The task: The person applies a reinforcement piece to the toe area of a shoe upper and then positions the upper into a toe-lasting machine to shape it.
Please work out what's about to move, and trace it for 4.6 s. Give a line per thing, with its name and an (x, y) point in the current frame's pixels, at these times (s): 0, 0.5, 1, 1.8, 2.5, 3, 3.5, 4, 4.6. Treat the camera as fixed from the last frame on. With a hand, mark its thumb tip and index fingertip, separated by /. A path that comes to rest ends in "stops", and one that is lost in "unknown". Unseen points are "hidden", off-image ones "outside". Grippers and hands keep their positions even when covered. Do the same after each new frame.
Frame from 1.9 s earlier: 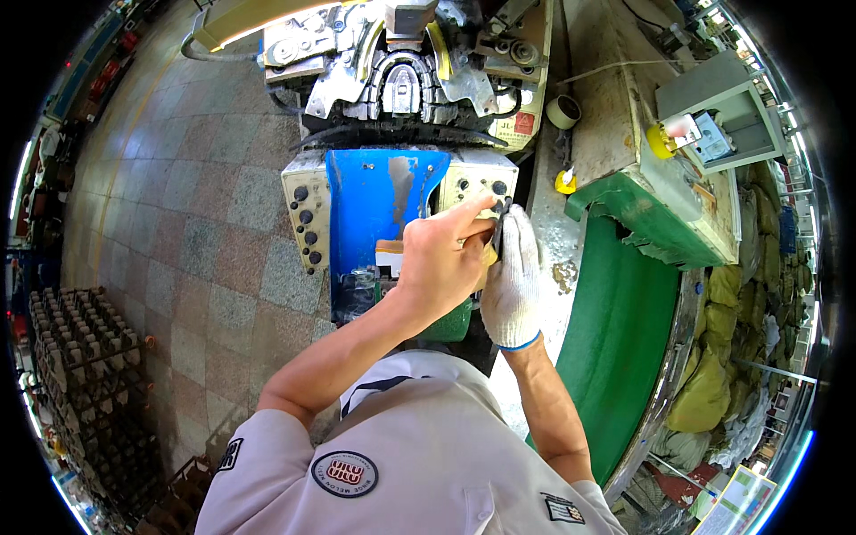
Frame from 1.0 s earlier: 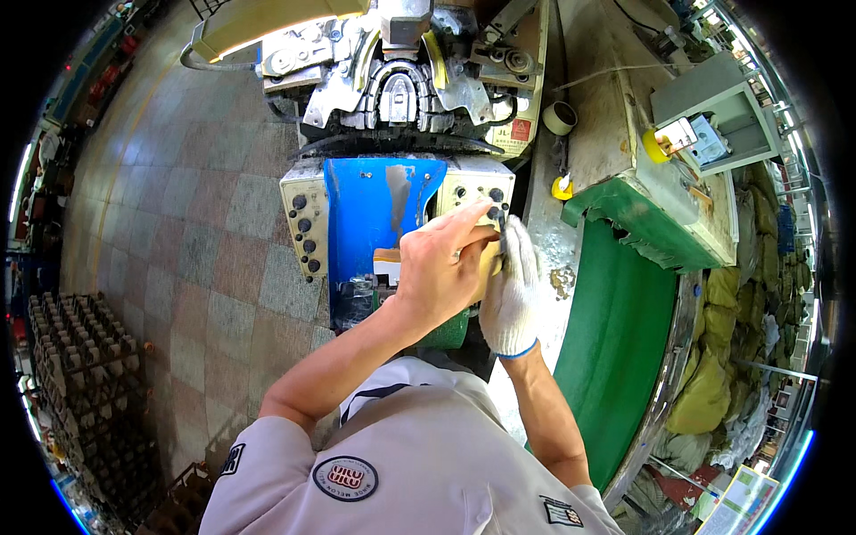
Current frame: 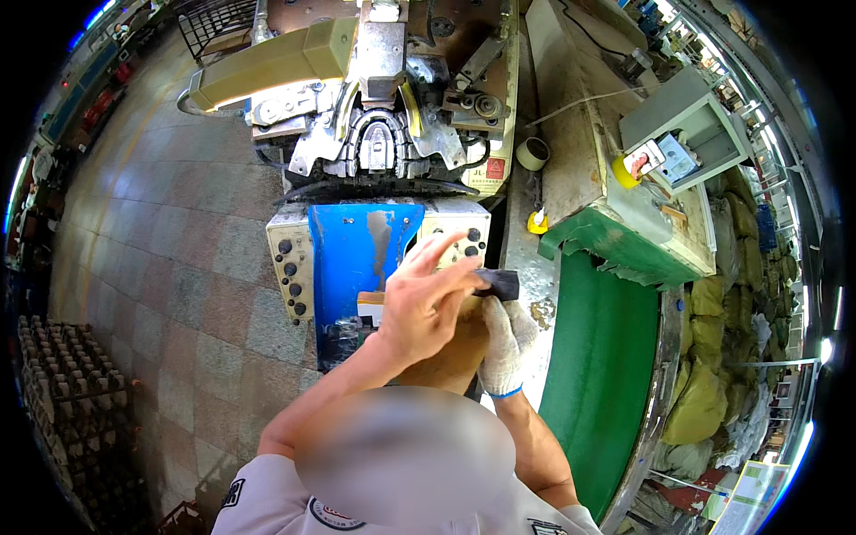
tan sandpaper sheet with black folded edge: (464, 332) (463, 335) (453, 345) (434, 332) (444, 335) (467, 298) stops
left hand: (455, 283)/(475, 263) (456, 289)/(470, 267) (449, 288)/(465, 267) (442, 280)/(435, 233) (446, 276)/(461, 250) (448, 276)/(457, 236) (447, 282)/(455, 229) (446, 285)/(456, 236) (447, 283)/(457, 239)
right hand: (490, 300)/(481, 283) (487, 307)/(477, 287) (481, 308)/(470, 308) (461, 304)/(454, 292) (470, 304)/(464, 289) (467, 303)/(479, 265) (474, 304)/(480, 262) stops

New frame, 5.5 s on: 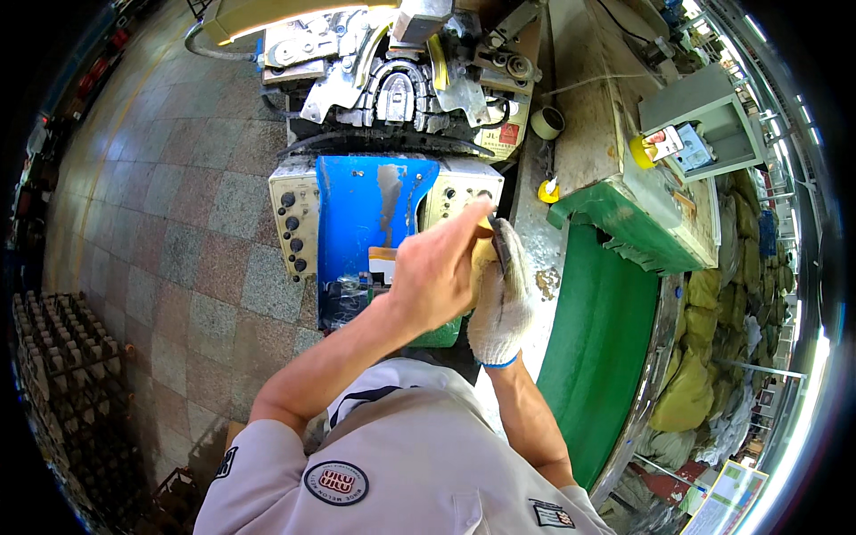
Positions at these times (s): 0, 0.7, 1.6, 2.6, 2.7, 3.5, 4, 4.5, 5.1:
tan sandpaper sheet with black folded edge: (483, 259) (471, 281) (472, 290) (468, 271) (462, 270) (471, 259) (479, 256) (475, 247) (468, 254)
left hand: (474, 241)/(495, 205) (466, 238)/(494, 205) (462, 237)/(485, 203) (451, 236)/(471, 198) (448, 232)/(467, 195) (455, 233)/(470, 189) (456, 233)/(465, 184) (453, 231)/(461, 184) (452, 229)/(459, 178)
right hand: (490, 266)/(500, 231) (495, 261)/(496, 230) (496, 263)/(485, 275) (482, 260)/(486, 226) stops

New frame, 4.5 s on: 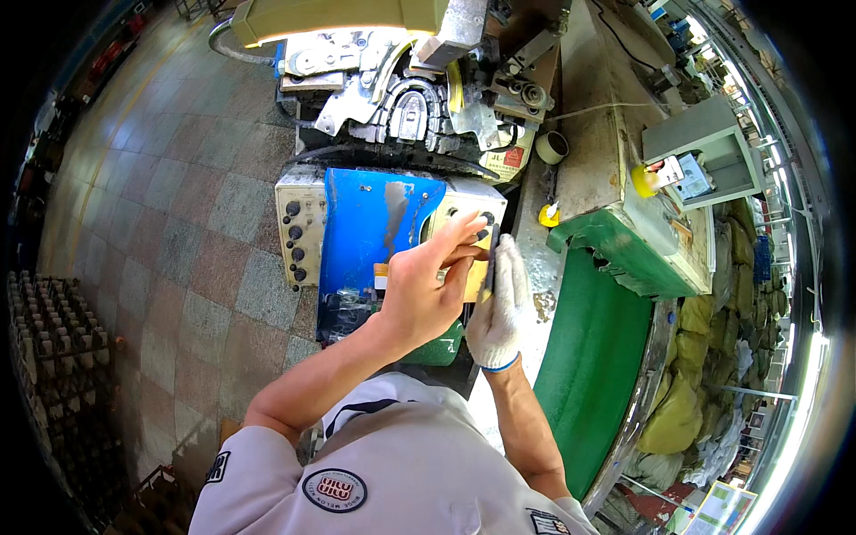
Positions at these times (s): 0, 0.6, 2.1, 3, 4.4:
tan sandpaper sheet with black folded edge: (480, 270) (473, 276) (460, 305) (455, 310) (451, 319)
left hand: (461, 254)/(473, 209) (460, 252)/(471, 203) (460, 251)/(488, 220) (441, 248)/(442, 196) (441, 260)/(447, 208)
right hand: (488, 293)/(495, 250) (490, 293)/(498, 248) (488, 276)/(482, 254) (492, 280)/(480, 263) (485, 299)/(481, 268)

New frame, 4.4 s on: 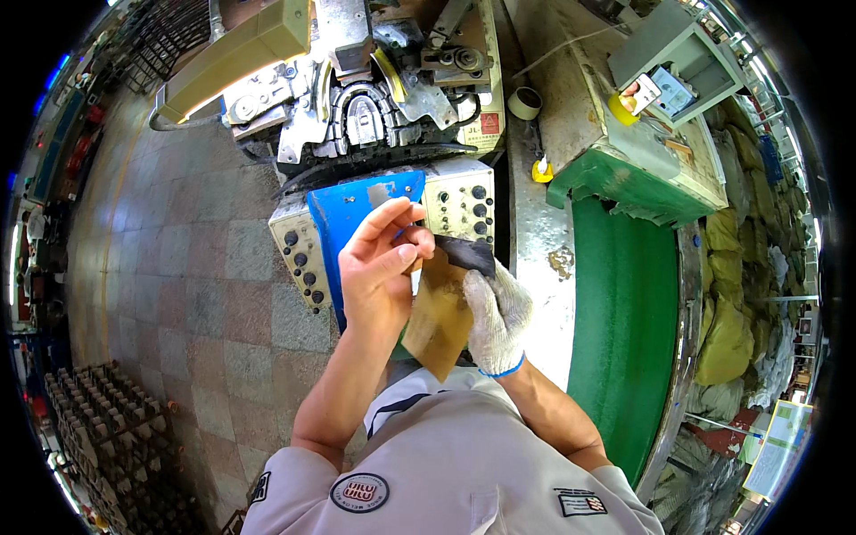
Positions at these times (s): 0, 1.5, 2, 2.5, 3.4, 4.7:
tan sandpaper sheet with black folded edge: (443, 305) (440, 270) (438, 272) (441, 265) (459, 281) (453, 295)
left hand: (411, 252)/(404, 200) (436, 288)/(460, 199) (441, 282)/(459, 199) (443, 278)/(452, 199) (439, 298)/(458, 209) (422, 287)/(435, 206)
right hand: (471, 276)/(460, 246) (467, 273)/(465, 227) (452, 277)/(457, 231) (453, 273)/(458, 227) (460, 264)/(454, 236) (466, 267)/(457, 275)

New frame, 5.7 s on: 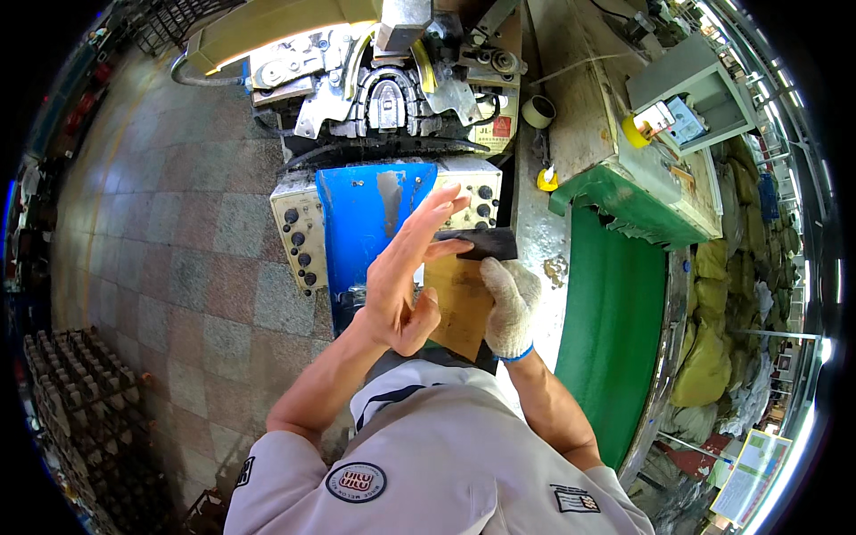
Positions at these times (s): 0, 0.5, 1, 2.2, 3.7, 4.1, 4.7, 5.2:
tan sandpaper sheet with black folded edge: (461, 292) (460, 291) (461, 291) (459, 280) (475, 265) (487, 256) (480, 262) (492, 259)
left hand: (431, 286)/(451, 200) (421, 290)/(444, 200) (428, 286)/(450, 197) (438, 273)/(466, 197) (434, 288)/(464, 194) (441, 270)/(453, 182) (455, 259)/(471, 177) (471, 261)/(497, 179)
right hand: (481, 267)/(468, 276) (482, 265)/(464, 257) (482, 266)/(472, 264) (485, 269)/(483, 233) (484, 275)/(481, 238) (495, 272)/(489, 233) (498, 269)/(492, 227) (515, 269)/(507, 229)

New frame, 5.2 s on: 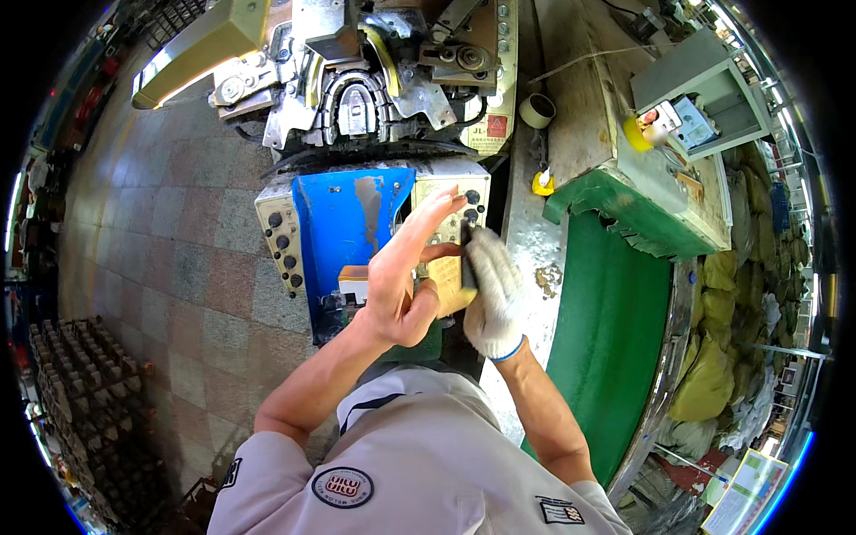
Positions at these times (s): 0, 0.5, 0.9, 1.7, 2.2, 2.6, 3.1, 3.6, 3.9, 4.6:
tan sandpaper sheet with black folded edge: (452, 278) (475, 287) (476, 295) (475, 304) (469, 312) (466, 314) (465, 322) (467, 322) (468, 322) (458, 325)
left hand: (418, 284)/(445, 195) (359, 269)/(361, 173) (348, 265)/(348, 169) (391, 309)/(385, 195) (367, 294)/(377, 213) (328, 269)/(355, 280) (338, 279)/(349, 287) (342, 286)/(351, 293) (346, 284)/(354, 289) (364, 295)/(375, 289)
right hand: (479, 289)/(467, 247) (494, 285)/(498, 251) (496, 291)/(501, 258) (500, 302)/(508, 269) (496, 309)/(506, 275) (499, 313)/(507, 277) (502, 316)/(507, 279) unknown

